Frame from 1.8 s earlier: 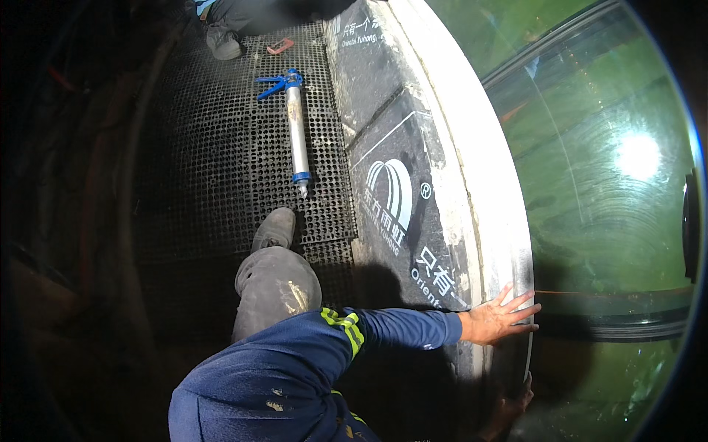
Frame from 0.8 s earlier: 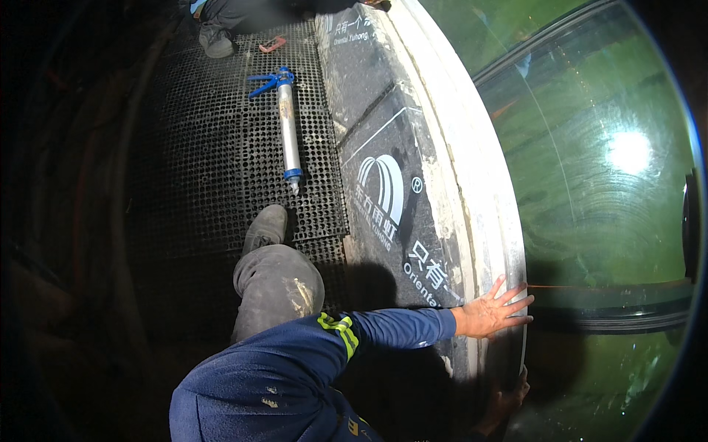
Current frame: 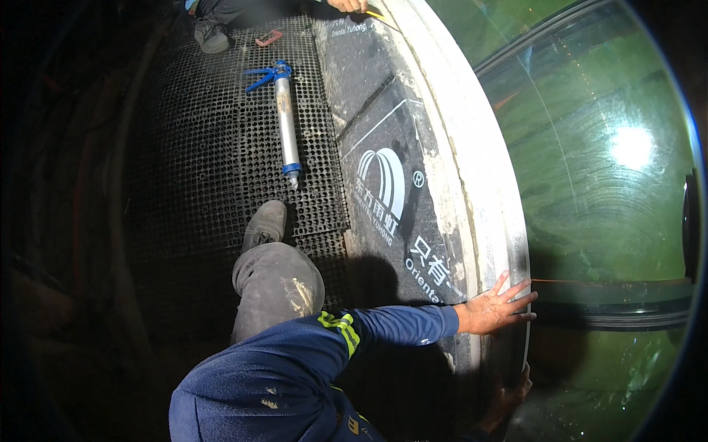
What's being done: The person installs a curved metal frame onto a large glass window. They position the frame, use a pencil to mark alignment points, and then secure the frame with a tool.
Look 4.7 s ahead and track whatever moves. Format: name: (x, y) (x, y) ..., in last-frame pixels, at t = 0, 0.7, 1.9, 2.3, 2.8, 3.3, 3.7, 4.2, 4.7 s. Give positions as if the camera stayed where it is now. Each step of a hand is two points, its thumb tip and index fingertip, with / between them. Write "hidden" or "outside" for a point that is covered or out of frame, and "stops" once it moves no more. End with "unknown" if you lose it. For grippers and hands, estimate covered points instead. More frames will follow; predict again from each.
long metal frame strip: (498, 204) (498, 202) (501, 234) (501, 235) (573, 259) (539, 359) (530, 354) (522, 410) outside
yellow pencil: (373, 14) (373, 14) (447, 130) (490, 181) (546, 277) (557, 261) hidden hidden hidden
left hand: (501, 331)/(536, 315) (507, 322)/(535, 315) (459, 147)/(447, 150) (511, 238)/(497, 251) (577, 288)/(565, 288) (552, 313)/(551, 302) (556, 304)/(562, 291) (544, 342)/(546, 325) outside/(553, 425)
right hand: (499, 372)/(527, 364) (501, 371)/(528, 364) (496, 378)/(529, 369) (497, 369)/(531, 364) (521, 420)/(534, 416) (529, 381)/(535, 380) (525, 377)/(533, 370) (529, 381)/(541, 370) outside

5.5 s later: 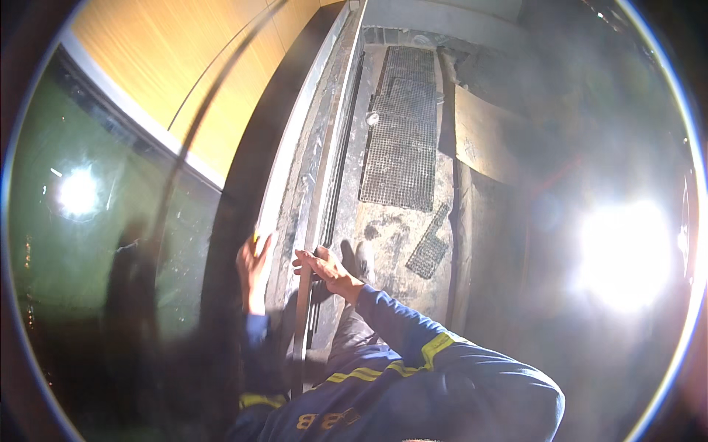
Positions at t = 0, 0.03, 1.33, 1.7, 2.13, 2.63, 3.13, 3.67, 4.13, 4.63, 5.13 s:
long metal frame strip: (315, 215) (318, 208) (370, 46) (375, 45) (372, 17) (376, 17) (358, 24) (336, 37) (327, 40) (328, 38) (330, 31)
yellow pencil: (257, 238) (266, 214) (364, 56) (364, 47) (365, 39) (373, 21) (352, 39) (329, 51) (319, 54) (323, 51) (330, 42)
left hand: (269, 241)/(264, 240) (283, 214)/(275, 213) (373, 56)/(369, 61) (381, 39)/(377, 40) (366, 37)/(362, 40) (370, 19)/(370, 24) (347, 40)/(348, 42) (328, 52)/(330, 56) (319, 54)/(319, 58) (321, 48)/(318, 53) (329, 40)/(327, 46)
right hand: (303, 254)/(296, 257) (311, 245)/(302, 249) (388, 13)/(387, 20) (382, 7)/(381, 11) outside/(375, 4) (374, 11)/(375, 15) (358, 8)/(360, 14) (341, 19)/(342, 22) (335, 24)/(334, 29) stops

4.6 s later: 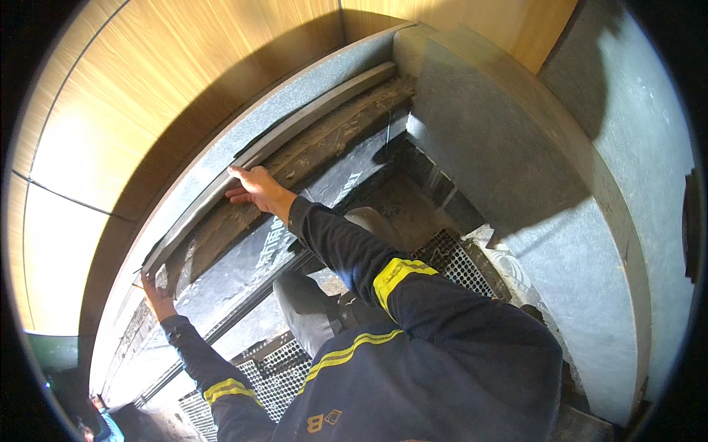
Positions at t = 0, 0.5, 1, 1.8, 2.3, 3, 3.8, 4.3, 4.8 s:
long metal frame strip: (190, 218) (174, 221) (165, 233) (208, 185) (182, 200) (249, 149) (259, 149) (254, 149) (254, 157)
yellow pencil: (139, 286) (132, 296) (161, 242) (259, 126) (303, 193) (288, 179) (272, 163) (263, 159) (265, 154)
left hand: (142, 274)/(146, 269) (141, 279)/(142, 285) (205, 194)/(181, 169) (249, 143)/(237, 128) (200, 199)/(177, 174) (283, 111)/(275, 76) (305, 97)/(318, 67) (306, 94)/(314, 69) (301, 93)/(309, 70)
right hand: (230, 165)/(233, 176) (210, 165)/(216, 181) (225, 163)/(229, 176) (255, 139)/(260, 122) (270, 146)/(277, 154) (253, 128)/(279, 119) (272, 141)/(274, 124) (265, 147)/(267, 125) (267, 149)/(268, 130)

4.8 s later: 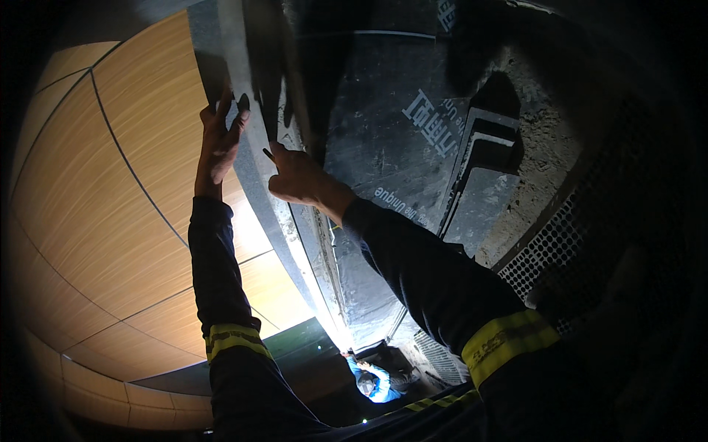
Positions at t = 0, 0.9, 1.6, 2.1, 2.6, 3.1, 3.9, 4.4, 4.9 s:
long metal frame strip: (274, 199) (273, 190) (276, 208) (278, 204) (280, 207) (280, 213) (273, 203) (282, 215) (285, 215)
yellow pencil: (290, 177) (282, 175) (302, 174) (275, 169) (275, 171) (275, 176) (294, 182) (286, 184) (285, 184)
left hand: (247, 109)/(231, 83) (243, 110)/(224, 87) (240, 100)/(231, 76) (237, 106)/(220, 84) (237, 108)/(223, 85) (235, 117)/(222, 91) (239, 110)/(223, 86) (243, 106)/(226, 85) (244, 106)/(228, 85)
right hand: (280, 179)/(275, 153) (279, 178)/(274, 152) (285, 161)/(274, 149) (264, 179)/(271, 177) (273, 176)/(279, 175) (272, 180)/(267, 164) (271, 171)/(266, 148) (267, 180)/(272, 177) (273, 178)/(268, 167)

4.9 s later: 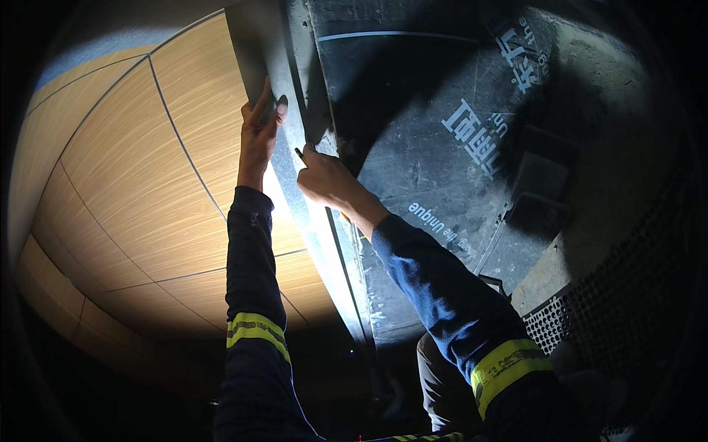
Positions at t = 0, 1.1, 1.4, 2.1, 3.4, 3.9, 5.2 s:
long metal frame strip: (316, 215) (313, 164) (315, 158) (317, 154) (318, 139) hidden (382, 221)
yellow pencil: (323, 186) (425, 110) (300, 37) outside (328, 55) (338, 169) (371, 254)
left hand: (285, 104)/(273, 83) (297, 96)/(254, 82) (301, 95)/(256, 83) (300, 90)/(254, 78) (286, 87)/(249, 79) (289, 88)/(251, 74) (284, 43)/(274, 42)
right hand: (311, 178)/(308, 166) (404, 87)/(403, 79) (319, 65)/(315, 47) (317, 5)/outside (344, 65)/(339, 53) (346, 177)/(337, 168) (386, 280)/(387, 269)

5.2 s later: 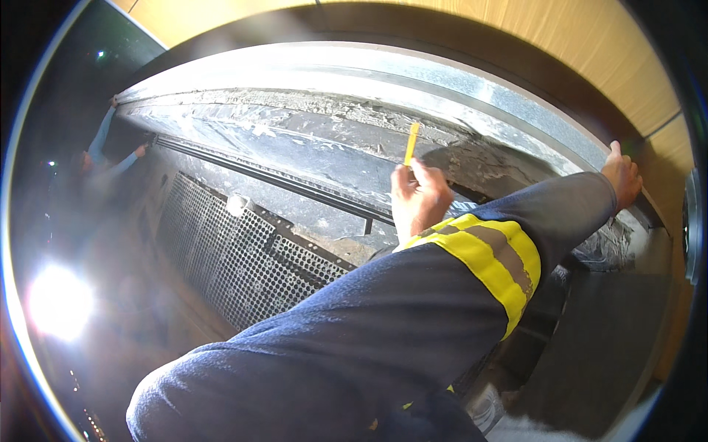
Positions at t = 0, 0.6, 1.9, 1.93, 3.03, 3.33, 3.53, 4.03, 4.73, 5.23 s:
long metal frame strip: (393, 88) (376, 80) (484, 118) (486, 119) (449, 108) (347, 85) (340, 79) (327, 69) (272, 71) (275, 69)
yellow pencil: (412, 146) (299, 99) (596, 223) (593, 220) (588, 117) (356, 49) (361, 54) (232, 81) (167, 111) (169, 101)
left hand: (626, 197)/(631, 181) (625, 195)/(628, 178) (601, 182)/(630, 164) (602, 182)/(630, 165) (576, 138)/(573, 127) (384, 90)/(364, 38) (384, 90)/(365, 40) (377, 78)/(350, 36) (178, 110)/(179, 113) (171, 107)/(171, 108)
right hand: (387, 181)/(398, 172) (299, 104)/(303, 104) (587, 235)/(577, 229) (584, 231)/(576, 222) (556, 169)/(563, 158) (560, 179)/(569, 168) (547, 160)/(565, 153) (425, 94)/(415, 39) (451, 107)/(443, 48) (449, 104)/(442, 47)

